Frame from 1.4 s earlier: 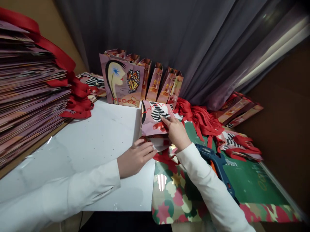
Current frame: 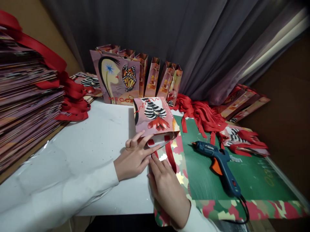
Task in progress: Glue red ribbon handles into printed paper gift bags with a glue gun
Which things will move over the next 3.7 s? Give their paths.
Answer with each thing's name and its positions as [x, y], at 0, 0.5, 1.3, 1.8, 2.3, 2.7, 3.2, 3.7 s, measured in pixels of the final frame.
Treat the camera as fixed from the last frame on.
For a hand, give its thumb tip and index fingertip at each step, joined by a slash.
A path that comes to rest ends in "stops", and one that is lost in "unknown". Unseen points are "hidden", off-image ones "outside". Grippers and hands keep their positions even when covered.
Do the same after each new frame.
blue hot glue gun: [220, 160] [220, 160] [220, 157] [222, 156] [217, 165] [179, 148] [171, 144] [169, 144]
red ribbon handle: [171, 161] [161, 176] [174, 186] stops
left hand: [148, 155]/[161, 146] [145, 157]/[162, 147] [144, 157]/[163, 148] [144, 157]/[162, 148] [144, 158]/[162, 150] [144, 159]/[157, 153] [140, 162]/[155, 153] [139, 163]/[155, 153]
right hand: [153, 173]/[147, 158] [164, 166]/[163, 152] [211, 160]/[223, 158] [218, 171]/[219, 166] [208, 179]/[208, 175] [189, 160]/[185, 155] [183, 155]/[178, 151] [178, 153]/[175, 152]

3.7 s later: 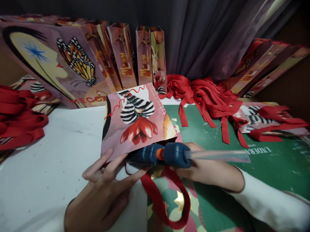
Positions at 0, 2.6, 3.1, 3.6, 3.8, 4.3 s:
pink printed paper gift bag: [138, 122] [125, 126] [125, 125] [130, 124] [131, 121] [137, 121]
blue hot glue gun: [161, 155] hidden [174, 155] [213, 161] [188, 151] [162, 158]
left hand: [123, 190]/[145, 170] [135, 193]/[149, 166] [134, 194]/[150, 167] [129, 193]/[148, 172] [124, 192]/[149, 173] [122, 190]/[148, 174]

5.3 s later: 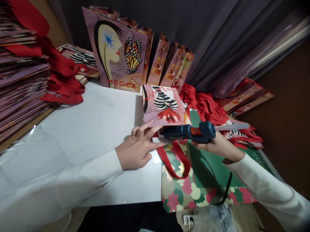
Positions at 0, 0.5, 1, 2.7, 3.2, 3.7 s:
blue hot glue gun: [191, 133] [200, 131] [199, 130] hidden [221, 136] [231, 152]
left hand: [147, 151]/[166, 144] [152, 153]/[167, 145] [157, 153]/[168, 143] [154, 153]/[166, 143] [152, 152]/[166, 144] [158, 142]/[162, 139]
right hand: [194, 142]/[194, 137] [203, 140]/[204, 136] [208, 137]/[212, 136] unknown

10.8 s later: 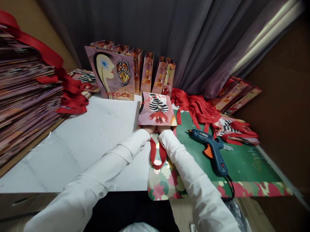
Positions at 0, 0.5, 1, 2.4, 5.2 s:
red ribbon handle: hidden hidden [158, 168] [158, 168] [142, 120]

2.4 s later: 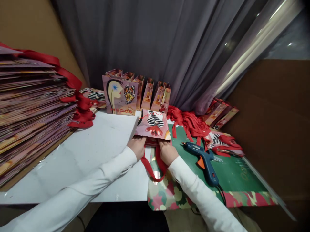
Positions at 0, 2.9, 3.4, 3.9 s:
pink printed paper gift bag: [154, 126] hidden hidden [139, 122]
red ribbon handle: [156, 179] [142, 134] stops
right hand: [162, 149]/[158, 139] [142, 158]/[146, 161] [136, 148]/[136, 150] [140, 144]/[140, 154]

